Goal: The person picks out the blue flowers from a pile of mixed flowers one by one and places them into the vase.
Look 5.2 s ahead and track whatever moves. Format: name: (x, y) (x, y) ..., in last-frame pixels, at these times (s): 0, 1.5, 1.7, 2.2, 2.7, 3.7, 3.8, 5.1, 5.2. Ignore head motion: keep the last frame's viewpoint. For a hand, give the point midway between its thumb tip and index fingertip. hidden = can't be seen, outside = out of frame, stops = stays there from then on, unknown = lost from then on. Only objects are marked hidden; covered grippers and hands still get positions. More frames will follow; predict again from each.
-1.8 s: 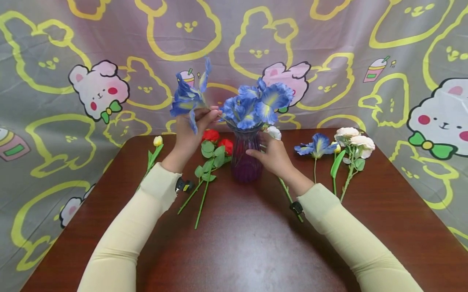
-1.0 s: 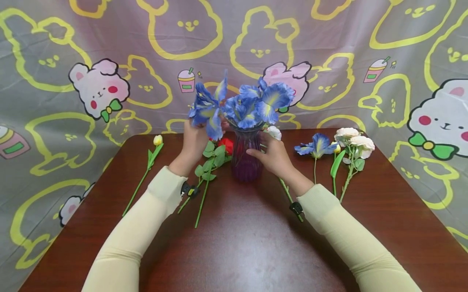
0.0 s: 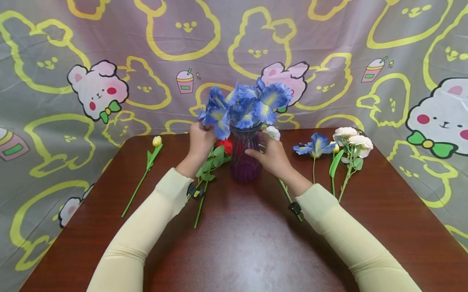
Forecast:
left hand: (217, 128) (239, 140) (240, 141) (240, 143) (240, 145) (234, 147) stops
right hand: (250, 142) (250, 141) (250, 141) (250, 141) (249, 142) (309, 140) (311, 143) (314, 190) (314, 190)

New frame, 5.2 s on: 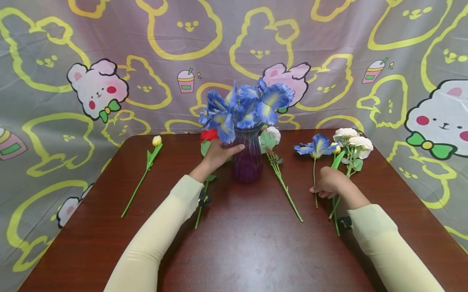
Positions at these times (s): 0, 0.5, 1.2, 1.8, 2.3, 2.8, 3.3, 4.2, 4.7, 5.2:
blue artificial iris: (315, 148) (315, 149) (314, 144) (314, 136) (314, 123) (319, 104) (326, 88) (291, 94) (274, 107) (270, 112)
left hand: (235, 148) (234, 149) (235, 148) (239, 147) (241, 144) (236, 145) (231, 146) (270, 149) stops
right hand: (315, 191) (316, 192) (323, 188) (322, 183) (317, 177) (312, 166) (305, 157) (279, 165) (268, 173) (266, 176)

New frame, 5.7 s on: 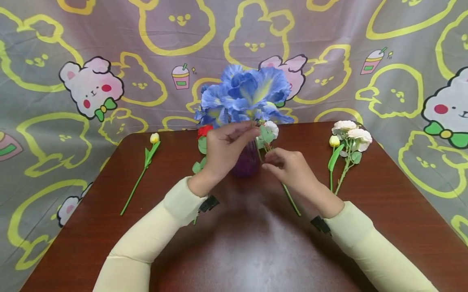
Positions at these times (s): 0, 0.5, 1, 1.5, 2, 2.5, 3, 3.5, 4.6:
blue artificial iris: (253, 94) (214, 64) (184, 50) (200, 55) (217, 65) (249, 79) (266, 92) (265, 103) hidden
left hand: (256, 129) (235, 102) (217, 90) (222, 94) (227, 102) (244, 107) (249, 119) (240, 124) unknown
right hand: (264, 163) (259, 149) (249, 142) stops

